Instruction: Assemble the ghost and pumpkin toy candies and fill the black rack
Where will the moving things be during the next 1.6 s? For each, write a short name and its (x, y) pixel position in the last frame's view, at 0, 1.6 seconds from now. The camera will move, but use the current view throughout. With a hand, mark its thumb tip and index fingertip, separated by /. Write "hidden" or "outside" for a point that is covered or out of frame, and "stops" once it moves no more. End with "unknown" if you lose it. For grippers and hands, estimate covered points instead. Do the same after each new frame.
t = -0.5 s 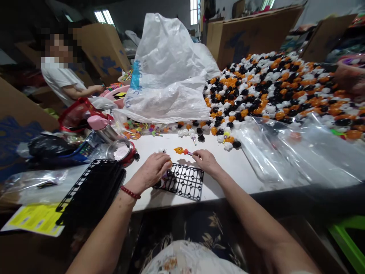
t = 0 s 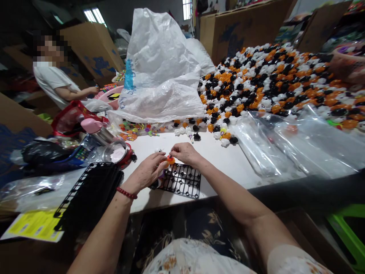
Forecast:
white ghost toy candy: (189, 133) (183, 147)
right hand: (171, 153)/(171, 154) (180, 155)/(180, 153)

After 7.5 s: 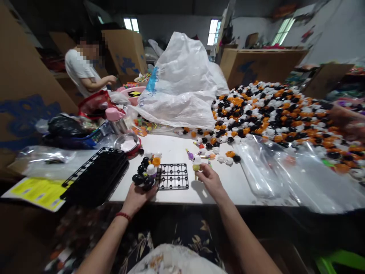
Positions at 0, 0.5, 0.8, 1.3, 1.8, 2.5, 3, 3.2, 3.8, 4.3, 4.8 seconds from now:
black plastic grid rack: (167, 177) (167, 179) (167, 179) (167, 179) (168, 177) (168, 176) (169, 174) (168, 173) (156, 169) stops
ghost toy candy with yellow body: (197, 165) (179, 182) (174, 177) (164, 180) (167, 178) (165, 180) (166, 179) (163, 179) (146, 173) stops
left hand: (156, 188)/(153, 182) (138, 207)/(133, 195) (149, 210)/(151, 203) (150, 194)/(155, 179) (153, 186)/(159, 173) (155, 186)/(159, 172) (161, 184)/(166, 173) (162, 185)/(167, 173) (180, 196)/(179, 182) (177, 186)/(177, 174) (195, 154)/(195, 149)
right hand: (196, 172)/(196, 165) (170, 191)/(174, 185) (166, 185)/(168, 179) (164, 188)/(162, 187) (163, 187)/(164, 185) (167, 186)/(164, 186) (166, 184)/(164, 185) (165, 185)/(162, 184) (188, 159)/(186, 159) (193, 158)/(191, 154) (198, 150)/(197, 147)

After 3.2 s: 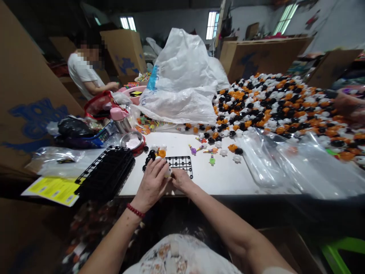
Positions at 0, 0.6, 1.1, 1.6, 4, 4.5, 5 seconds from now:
black plastic grid rack: (173, 167) (160, 164) stops
ghost toy candy with yellow body: (168, 173) (152, 166) stops
purple toy body with candy stick: (193, 150) (190, 150) (194, 149) (198, 147) (188, 145) (183, 143) (198, 147)
left hand: (168, 177)/(171, 166) (185, 189)/(183, 176) (181, 179)/(181, 168) (198, 148)/(197, 144) (192, 143)/(190, 146) (189, 141)/(185, 142) (203, 148)/(202, 146)
right hand: (170, 178)/(167, 178) (191, 154)/(189, 154) (195, 152)/(193, 149) (200, 145)/(199, 142) (198, 128)/(200, 126) (201, 146)/(202, 144) (203, 155)/(204, 151)

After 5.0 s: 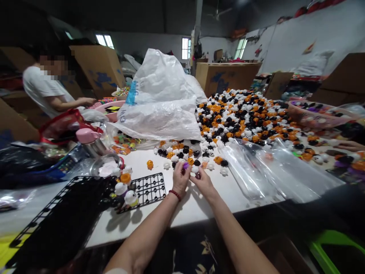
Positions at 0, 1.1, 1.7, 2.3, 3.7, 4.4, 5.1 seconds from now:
purple toy body with candy stick: (185, 166) (201, 205) (196, 217) (199, 221) (198, 214) (208, 186) (208, 186)
black toy head: hidden (187, 194) (191, 214) (194, 220) (197, 214) (205, 181) (205, 181)
white ghost head: (194, 170) (208, 204) (207, 213) (208, 216) (203, 208) (200, 197) (194, 202)
small white toy piece: (167, 165) (167, 165) (167, 165) (167, 165) (167, 165) (165, 164) (192, 200)
left hand: (191, 166)/(189, 164) (180, 181)/(186, 185) (186, 195)/(189, 199) (186, 200)/(188, 209) (190, 198)/(190, 211) (173, 165)/(169, 162) (190, 184)/(192, 191)
right hand: (191, 175)/(192, 170) (197, 206)/(195, 200) (195, 216)/(194, 209) (196, 220)/(196, 218) (196, 211)/(195, 213) (199, 204)/(198, 211) (197, 209)/(197, 218)

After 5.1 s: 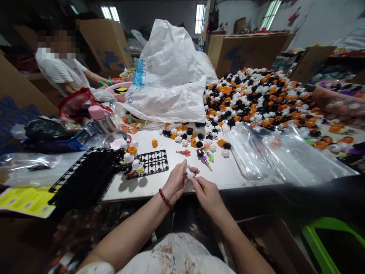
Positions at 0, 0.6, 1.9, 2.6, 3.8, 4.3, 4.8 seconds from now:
orange pumpkin head: (155, 143) (155, 143) (183, 154) (188, 177) (192, 183) (189, 176) (192, 182)
green toy body with candy stick: (211, 158) (211, 158) (213, 159) (200, 174) (198, 181) (197, 175) (198, 181)
left hand: (188, 159)/(189, 165) (194, 170)/(192, 176) (181, 152)/(184, 152) (190, 166)/(190, 173) (190, 169)/(189, 181) (190, 162)/(189, 175) (192, 167)/(190, 179)
right hand: (192, 180)/(192, 187) (193, 181)/(189, 184) (211, 161)/(211, 161) (200, 173)/(200, 173) (197, 184)/(198, 184) (201, 179)/(199, 179) (199, 185)/(199, 187)

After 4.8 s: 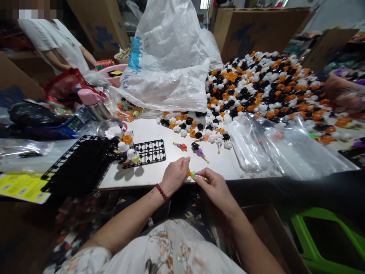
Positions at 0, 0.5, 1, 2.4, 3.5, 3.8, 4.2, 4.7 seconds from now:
orange pumpkin head: (188, 173) (186, 177) (186, 178) (184, 184) (186, 190) stops
green toy body with candy stick: (193, 175) (192, 178) (194, 178) (194, 180) (192, 191) (193, 192) (190, 195) (190, 194)
left hand: (189, 158)/(186, 170) (190, 160)/(188, 174) (192, 165)/(191, 175) (193, 177)/(191, 180) (195, 174)/(190, 184) (195, 173)/(189, 184) (196, 175)/(188, 188) (194, 171)/(188, 186)
right hand: (195, 177)/(195, 178) (193, 177)/(193, 180) (197, 180)/(192, 173) (194, 183)/(192, 178) (192, 192)/(191, 191) stops

